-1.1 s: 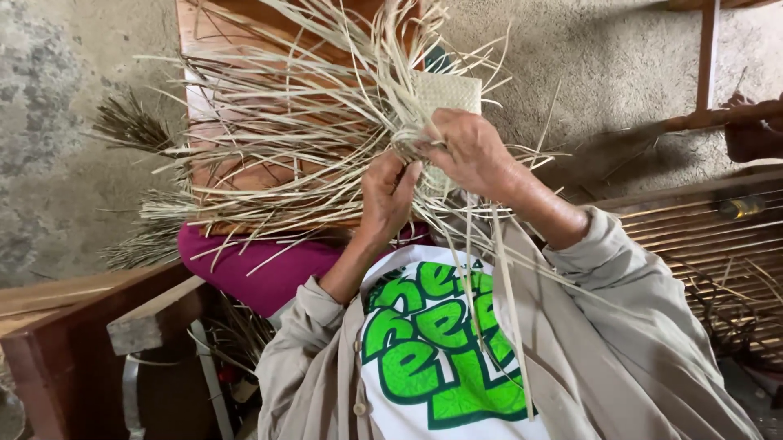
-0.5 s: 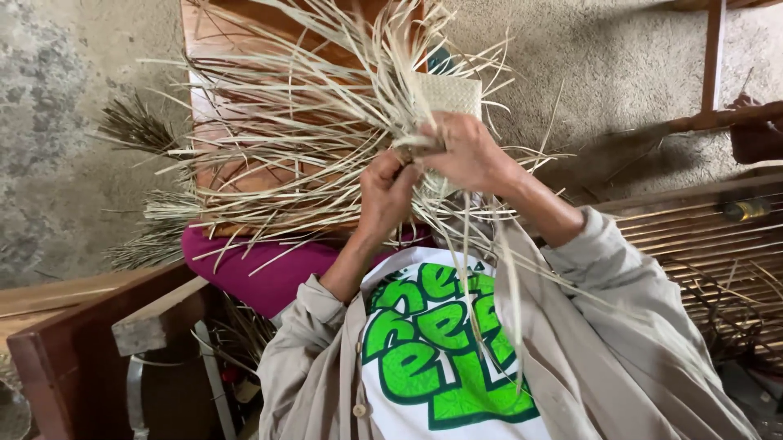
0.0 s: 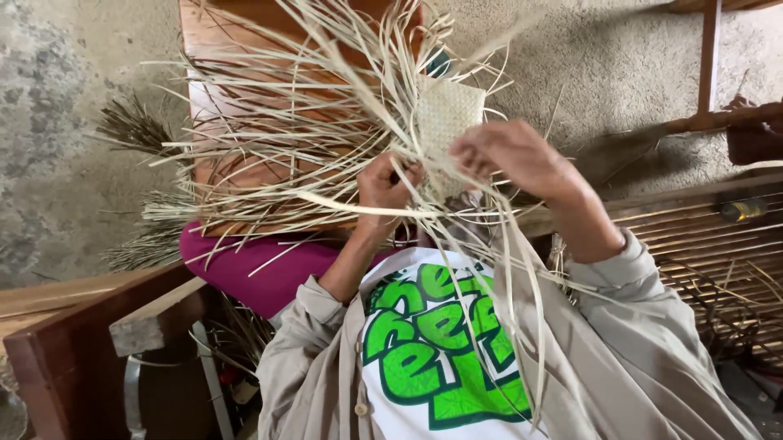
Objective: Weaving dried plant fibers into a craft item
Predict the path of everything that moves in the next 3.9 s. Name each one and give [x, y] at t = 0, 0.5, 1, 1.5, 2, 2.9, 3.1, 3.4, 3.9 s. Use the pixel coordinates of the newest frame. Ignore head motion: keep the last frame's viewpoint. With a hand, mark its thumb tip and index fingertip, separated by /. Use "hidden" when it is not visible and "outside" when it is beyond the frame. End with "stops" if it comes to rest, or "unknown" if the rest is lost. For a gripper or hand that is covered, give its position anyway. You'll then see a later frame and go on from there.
left hand: [425, 165]/[418, 169] [429, 168]/[418, 160] [323, 108]/[300, 109] [413, 157]/[406, 165] [415, 156]/[404, 169] [417, 144]/[405, 165] [416, 143]/[406, 158] [411, 145]/[403, 163] [409, 148]/[383, 175]
right hand: [469, 148]/[448, 164] [427, 185]/[431, 220] [421, 194]/[429, 217] [434, 222]/[456, 225] [420, 166]/[406, 152] [383, 245]/[386, 223] [384, 263]/[379, 240] [421, 206]/[396, 150] [578, 56]/outside

